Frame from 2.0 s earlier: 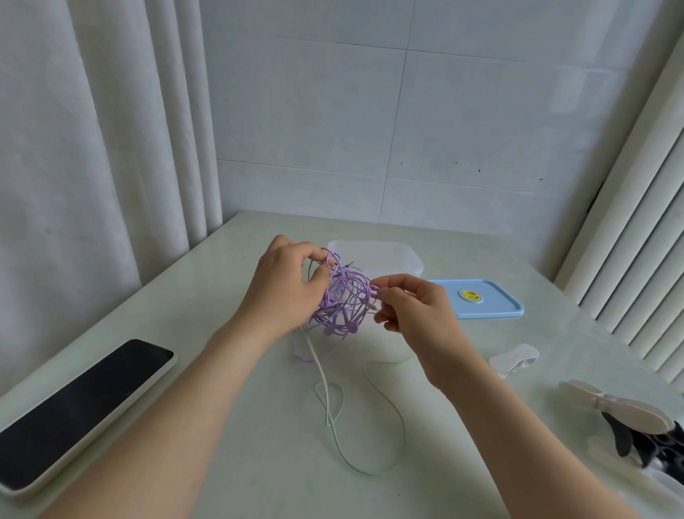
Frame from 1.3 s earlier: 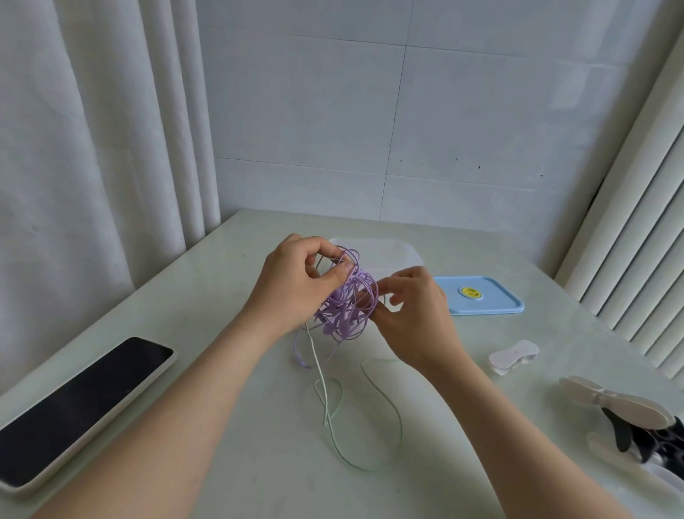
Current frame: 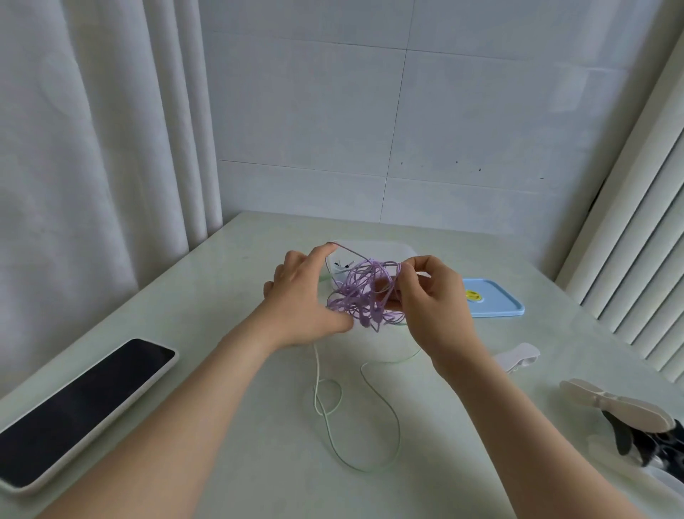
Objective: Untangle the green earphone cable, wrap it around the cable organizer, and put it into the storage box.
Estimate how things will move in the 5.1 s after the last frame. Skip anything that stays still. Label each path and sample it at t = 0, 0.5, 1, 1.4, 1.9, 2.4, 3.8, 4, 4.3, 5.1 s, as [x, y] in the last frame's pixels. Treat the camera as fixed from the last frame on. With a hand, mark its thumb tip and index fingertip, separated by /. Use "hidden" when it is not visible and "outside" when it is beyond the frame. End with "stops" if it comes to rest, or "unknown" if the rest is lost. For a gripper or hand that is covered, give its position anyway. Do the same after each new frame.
tangled purple earphones: [366, 293] [370, 288] [366, 288] [355, 298] [369, 316] [378, 303] [364, 284] [363, 284] [354, 281] [354, 297]
green earphones: [326, 396] [331, 392] [326, 387] [323, 388] [323, 389] [322, 387] [323, 386] [321, 385] stops
left hand: [353, 319]/[338, 247] [370, 297]/[336, 220] [331, 282]/[322, 230] [304, 292]/[317, 244] [322, 308]/[326, 286] [358, 324]/[356, 319] [335, 289]/[337, 291] [318, 284]/[332, 291] [326, 292]/[315, 293] [326, 286]/[306, 303]
right hand: [406, 269]/[395, 277] [407, 259]/[398, 270] [421, 252]/[409, 263] [397, 269]/[396, 268] [405, 285]/[404, 263] [421, 267]/[421, 255] [426, 265]/[417, 249] [436, 264]/[430, 251] [435, 270]/[423, 255] [417, 279]/[414, 259]

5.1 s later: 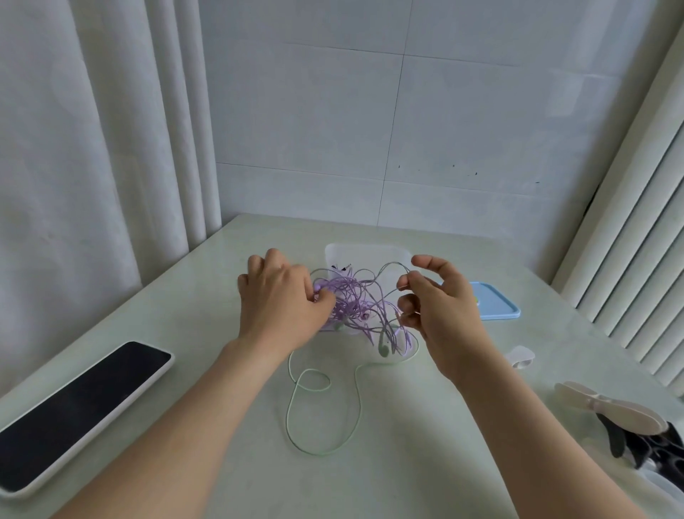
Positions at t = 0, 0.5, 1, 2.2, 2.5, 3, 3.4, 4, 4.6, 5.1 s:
tangled purple earphones: [351, 300] [364, 297] [353, 295] [360, 305] [354, 300] [354, 298] [353, 304] [356, 315] [348, 318] [342, 315]
left hand: [323, 289]/[303, 306] [366, 314]/[364, 320] [343, 316]/[341, 315] [366, 321]/[358, 315] [363, 338]/[343, 294] [337, 334]/[337, 282] [349, 316]/[325, 298] [339, 314]/[320, 272] [297, 288]/[321, 303] [301, 283]/[302, 289]
right hand: [413, 282]/[410, 262] [416, 276]/[416, 256] [422, 260]/[425, 247] [443, 294]/[440, 263] [431, 273]/[431, 256] [440, 269]/[442, 250] [425, 277]/[424, 259] [426, 296]/[422, 305] [401, 318]/[391, 326] [406, 308]/[393, 317]

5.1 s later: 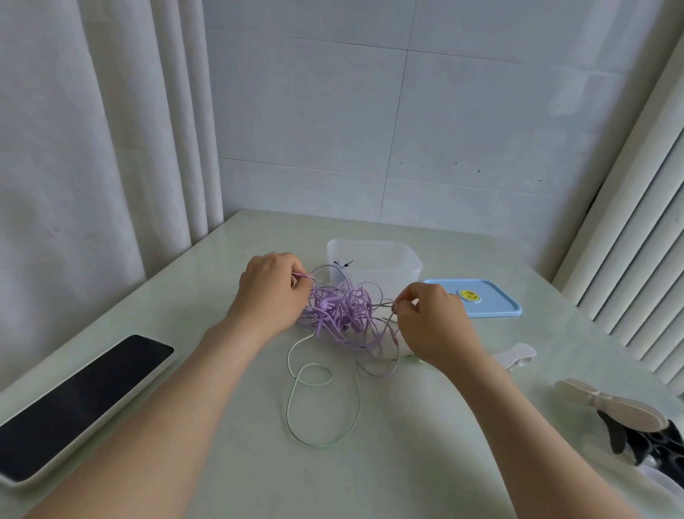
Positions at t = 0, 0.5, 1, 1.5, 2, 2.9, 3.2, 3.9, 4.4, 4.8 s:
tangled purple earphones: [344, 310] [337, 316] [343, 323] [345, 319] [349, 317] [372, 325] [370, 323] [365, 318] [354, 324] [352, 339]
green earphones: [317, 380] [316, 381] [317, 382] [316, 381] [321, 384] [316, 403] [317, 391] [311, 389] stops
left hand: [304, 278]/[304, 285] [306, 273]/[310, 301] [310, 301]/[322, 304] [309, 284]/[326, 283] [340, 274]/[326, 278] [278, 235]/[280, 238] [358, 301]/[346, 292] [331, 248]/[333, 256] [306, 240]/[311, 250] [334, 242]/[333, 248]
right hand: [408, 304]/[394, 313] [386, 328]/[377, 347] [400, 327]/[368, 327] [384, 303]/[370, 306] [376, 278]/[375, 272] [402, 306]/[389, 296] [405, 295]/[385, 286] [399, 287]/[386, 278] [376, 299]/[363, 294] [356, 286]/[359, 277]

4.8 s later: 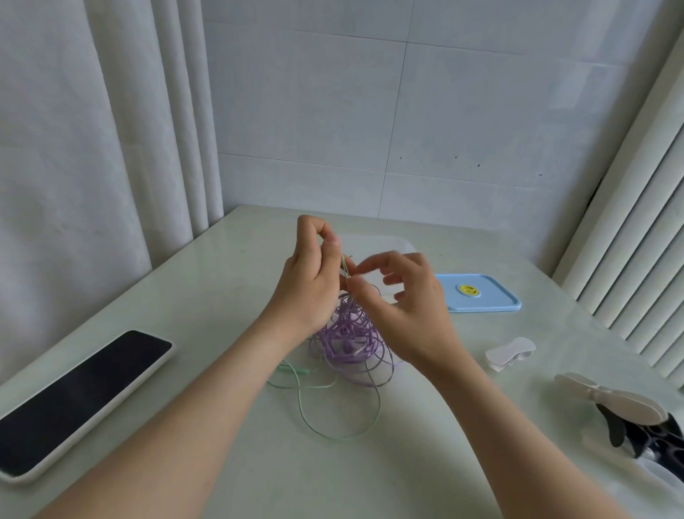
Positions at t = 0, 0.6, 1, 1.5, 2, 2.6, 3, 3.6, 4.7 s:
tangled purple earphones: [351, 334] [361, 318] [362, 313] [364, 324] [371, 313] [373, 315] [382, 314] [392, 277] [350, 288]
left hand: [333, 236]/[332, 242] [308, 232]/[314, 240] [309, 243]/[317, 249] [366, 279]/[358, 287] [360, 269]/[362, 262] [368, 270]/[366, 256] [351, 250]/[348, 255] [332, 268]/[321, 286] [335, 317]/[336, 294]
right hand: [355, 281]/[357, 271] [368, 293]/[373, 277] [377, 279]/[376, 267] [381, 283]/[371, 272] [383, 284]/[373, 273] [382, 273]/[384, 261] [389, 273]/[376, 268] [426, 262]/[420, 246] [384, 310]/[366, 300]

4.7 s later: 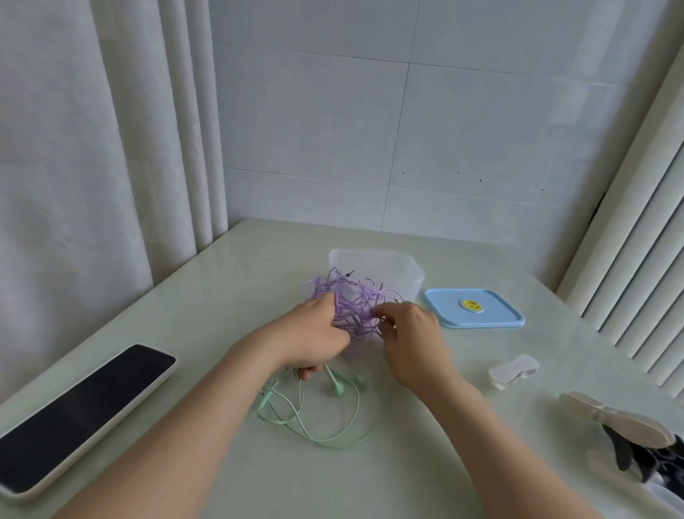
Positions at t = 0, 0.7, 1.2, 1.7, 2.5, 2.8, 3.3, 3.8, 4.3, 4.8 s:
tangled purple earphones: [353, 303] [367, 314] [358, 306] stops
green earphones: [310, 401] [318, 393] [343, 412] [352, 416] [358, 413] stops
white cable organizer clip: [514, 370] [514, 370] [514, 370] [514, 370] [528, 361] [533, 357] [432, 313] [417, 323] [411, 318] [407, 310]
left hand: [338, 333]/[339, 309] [338, 317]/[344, 305] [390, 338]/[403, 326] [421, 327]/[430, 327] [411, 318]/[421, 328] [411, 329]/[416, 332] [419, 328]/[415, 320] [430, 345]/[400, 328] [408, 315]/[402, 326] [397, 305]/[397, 316]
right hand: [386, 326]/[368, 315] [434, 331]/[437, 339] [452, 302]/[458, 315] [431, 322]/[421, 320] [458, 346]/[451, 332] [491, 373]/[480, 359] [444, 309]/[426, 305] [427, 329]/[417, 296] [421, 311]/[428, 278] [423, 309]/[425, 280]

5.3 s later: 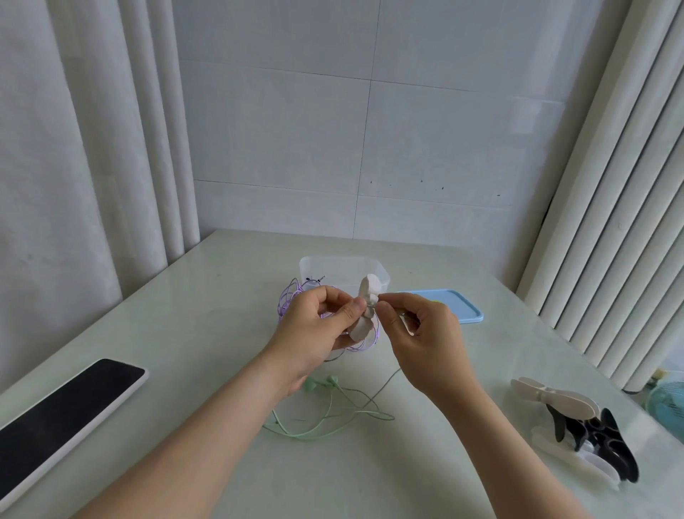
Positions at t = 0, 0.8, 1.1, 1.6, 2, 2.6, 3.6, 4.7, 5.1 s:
green earphones: [329, 408] [328, 409] [329, 407] [339, 407] [343, 399] [380, 384] [381, 410] [385, 391] [384, 389]
white cable organizer clip: [366, 307] [369, 309] [369, 313] [342, 298] [370, 309] [378, 318] [355, 300] [377, 339] [376, 337]
left hand: [361, 301]/[356, 312] [365, 304]/[375, 303] [367, 306]/[375, 304] [347, 287]/[341, 292] [371, 302]/[367, 311] [374, 317]/[385, 316] [349, 287]/[354, 298] [377, 329]/[380, 324] [376, 325]/[381, 325]
right hand: [384, 308]/[375, 311] [388, 310]/[376, 309] [383, 314]/[377, 316] [360, 339]/[353, 344] [391, 301]/[380, 318] [439, 275]/[427, 283] [368, 360]/[377, 370] [401, 292]/[397, 304] [404, 289]/[398, 299]

